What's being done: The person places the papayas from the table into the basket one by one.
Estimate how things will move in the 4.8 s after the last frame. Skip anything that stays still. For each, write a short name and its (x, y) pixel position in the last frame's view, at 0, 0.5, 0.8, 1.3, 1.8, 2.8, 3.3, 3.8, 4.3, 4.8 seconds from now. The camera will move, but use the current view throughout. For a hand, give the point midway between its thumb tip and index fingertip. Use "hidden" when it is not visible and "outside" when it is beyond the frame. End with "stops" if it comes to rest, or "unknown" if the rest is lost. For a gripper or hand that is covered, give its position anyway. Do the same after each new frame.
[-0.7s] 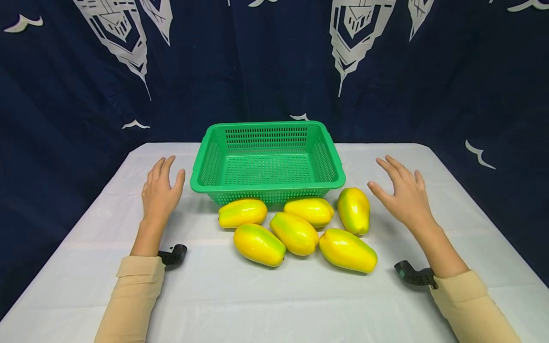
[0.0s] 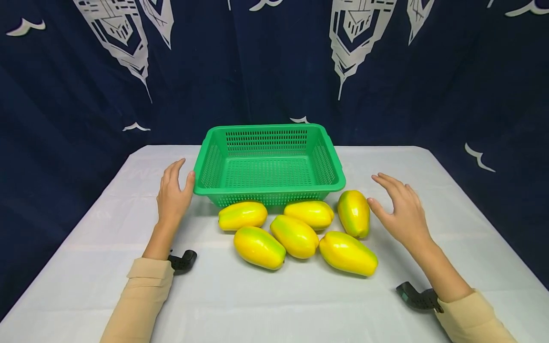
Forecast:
left hand: (194, 165) (199, 169) (203, 172) (209, 173) stops
right hand: (376, 187) (368, 201) (361, 210) (350, 224) (342, 234) (339, 246) (341, 251) (344, 256) (345, 255) (350, 251)

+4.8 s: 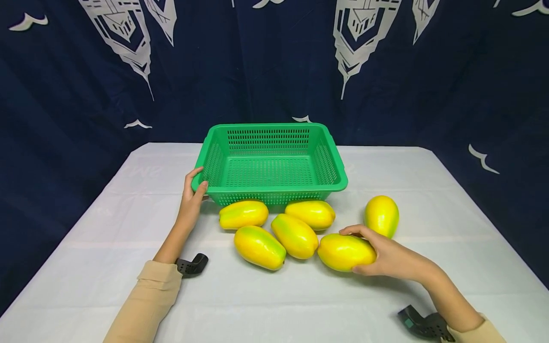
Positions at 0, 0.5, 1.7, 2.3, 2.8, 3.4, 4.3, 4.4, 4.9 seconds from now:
yellow papaya: (347, 253) (349, 249) (350, 235) (352, 229) (351, 225) (347, 221) (348, 208) (347, 206) (345, 197)
right hand: (352, 252) (353, 247) (356, 232) (357, 225) (356, 221) (354, 218) (354, 206) (353, 204) (351, 194)

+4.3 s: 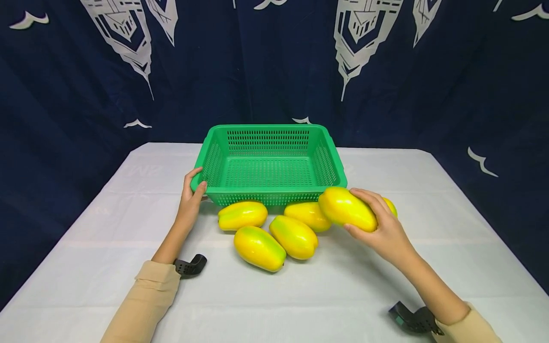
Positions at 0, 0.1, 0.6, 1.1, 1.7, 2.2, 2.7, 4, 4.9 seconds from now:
yellow papaya: (347, 210) (347, 208) (344, 198) (340, 187) (326, 172) (323, 167) (322, 164) (316, 174) (314, 182)
right hand: (353, 208) (352, 206) (350, 196) (347, 184) (333, 168) (330, 162) (331, 161) (325, 171) (323, 178)

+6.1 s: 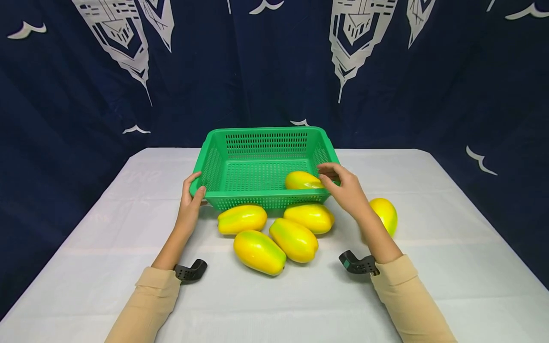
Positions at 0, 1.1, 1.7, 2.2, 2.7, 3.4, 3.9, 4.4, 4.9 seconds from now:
right hand: (324, 170) (346, 165) (357, 178) (374, 187) (392, 200) (386, 202) (383, 206) (383, 208) (390, 200)

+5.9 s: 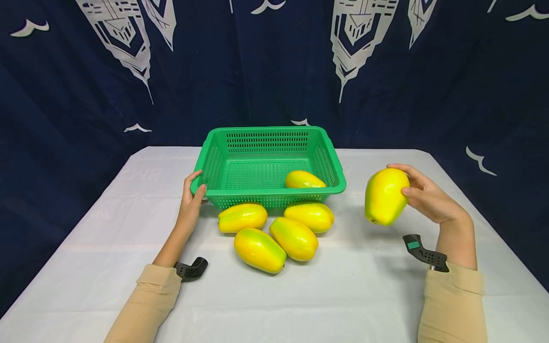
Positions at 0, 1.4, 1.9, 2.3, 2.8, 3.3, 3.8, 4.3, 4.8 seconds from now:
yellow papaya: (386, 196) (354, 158) (333, 166) (328, 170) (325, 172) (313, 175) stops
right hand: (399, 178) (375, 148) (353, 159) (343, 164) (338, 165) (333, 171) (335, 170) (342, 162) (347, 158)

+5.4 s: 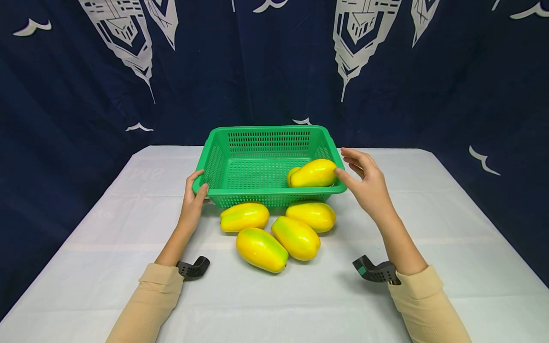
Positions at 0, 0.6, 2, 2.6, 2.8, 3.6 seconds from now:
right hand: (345, 159) (329, 171) (303, 219) (298, 232) stops

